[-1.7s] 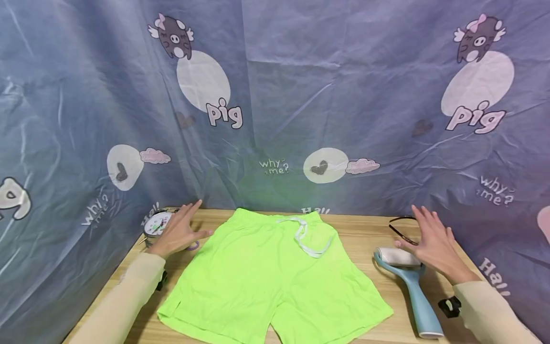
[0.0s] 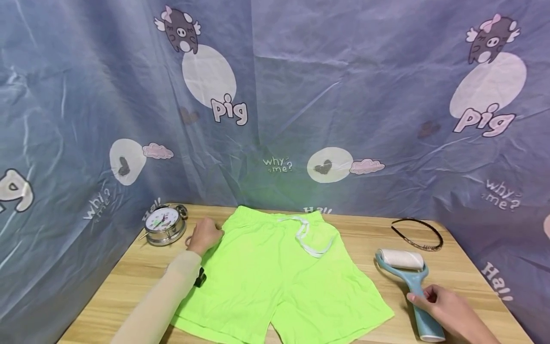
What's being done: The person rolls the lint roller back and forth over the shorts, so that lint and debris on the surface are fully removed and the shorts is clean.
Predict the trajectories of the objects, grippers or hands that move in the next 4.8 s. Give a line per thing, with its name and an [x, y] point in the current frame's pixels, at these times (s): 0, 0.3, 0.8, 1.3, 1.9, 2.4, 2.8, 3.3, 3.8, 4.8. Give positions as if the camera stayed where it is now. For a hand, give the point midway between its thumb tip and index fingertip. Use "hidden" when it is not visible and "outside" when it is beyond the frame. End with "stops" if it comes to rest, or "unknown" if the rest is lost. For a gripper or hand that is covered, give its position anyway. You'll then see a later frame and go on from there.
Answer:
blue lint roller: [413, 280] [413, 280] [417, 269] [390, 237] [308, 194] [255, 201] [252, 208] [249, 216] [251, 219] [271, 218]
right hand: [424, 301] [422, 308] [442, 287] [414, 254] [329, 200] [275, 206] [268, 214] [265, 221] [267, 225] [288, 222]

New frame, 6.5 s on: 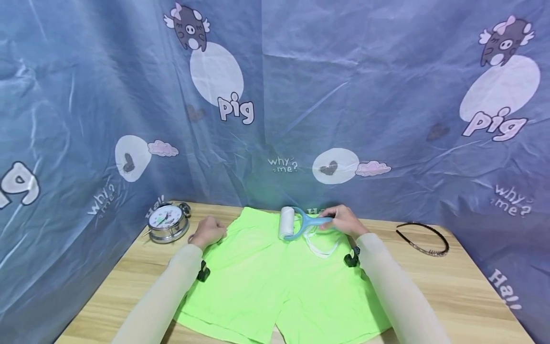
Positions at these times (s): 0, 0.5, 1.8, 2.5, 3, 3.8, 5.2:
blue lint roller: [306, 222] [322, 222] [349, 225] [362, 227] [372, 229] [393, 235] [323, 212]
left hand: [220, 236] [221, 237] [221, 237] [221, 237] [221, 237] [222, 236] [200, 261]
right hand: [325, 225] [341, 226] [371, 231] [383, 234] [395, 237] [417, 244] [343, 219]

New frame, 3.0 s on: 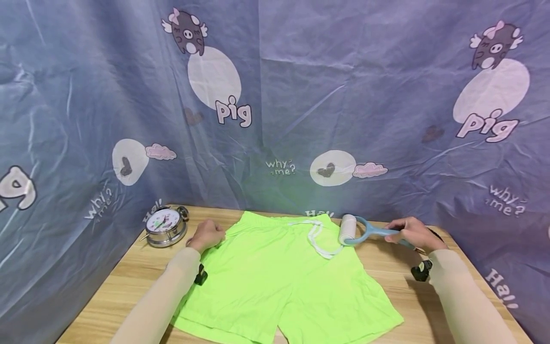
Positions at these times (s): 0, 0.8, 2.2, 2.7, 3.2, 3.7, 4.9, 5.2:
blue lint roller: [370, 230] [390, 236] [321, 214] [250, 236] [234, 244] [235, 247] [251, 247] [258, 247]
left hand: [220, 239] [220, 239] [198, 264] stops
right hand: [393, 237] [414, 244] [341, 221] [268, 242] [249, 250] [251, 256] [267, 253] [275, 254]

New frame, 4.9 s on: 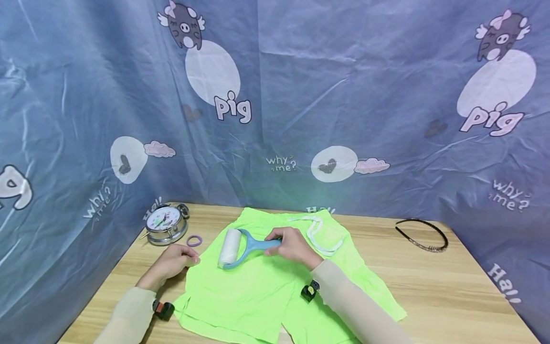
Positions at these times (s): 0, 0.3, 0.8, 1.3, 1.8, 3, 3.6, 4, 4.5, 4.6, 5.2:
blue lint roller: [252, 245] [260, 245] [269, 247] [277, 248] [284, 247] [307, 248] [319, 248] [323, 249] [331, 249] [334, 249] [350, 251]
right hand: [269, 251] [276, 251] [287, 254] [295, 254] [302, 254] [327, 254] [340, 254] [345, 254] [353, 255] [355, 255] [372, 258]

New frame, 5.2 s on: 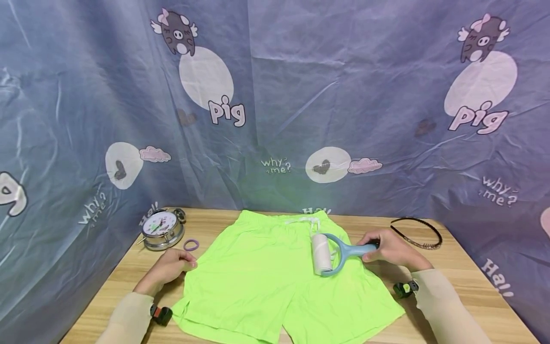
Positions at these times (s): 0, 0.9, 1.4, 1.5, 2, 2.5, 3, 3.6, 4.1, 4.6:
blue lint roller: [345, 250] [369, 251] [389, 254] [396, 255] [408, 257] [401, 235] [290, 235] [217, 282] [214, 292] [217, 292]
left hand: [198, 267] [198, 268] [197, 268] [198, 268] [198, 267] [196, 269] [191, 284] [185, 293] stops
right hand: [367, 257] [391, 255] [413, 258] [421, 261] [435, 263] [423, 241] [312, 241] [236, 289] [232, 303] [234, 303]

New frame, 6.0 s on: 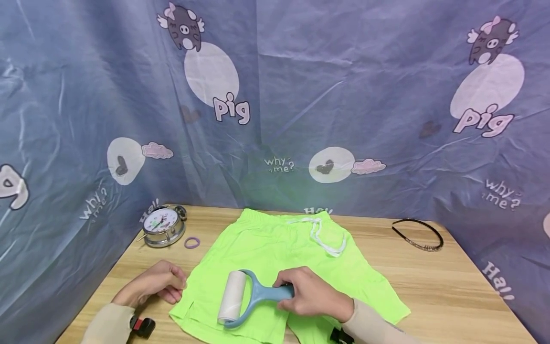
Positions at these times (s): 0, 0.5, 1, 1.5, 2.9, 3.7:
blue lint roller: [259, 293] [277, 298] [289, 301] [301, 303] [344, 307] [356, 307]
right hand: [281, 305] [301, 311] [313, 313] [326, 317] [371, 319] [385, 319]

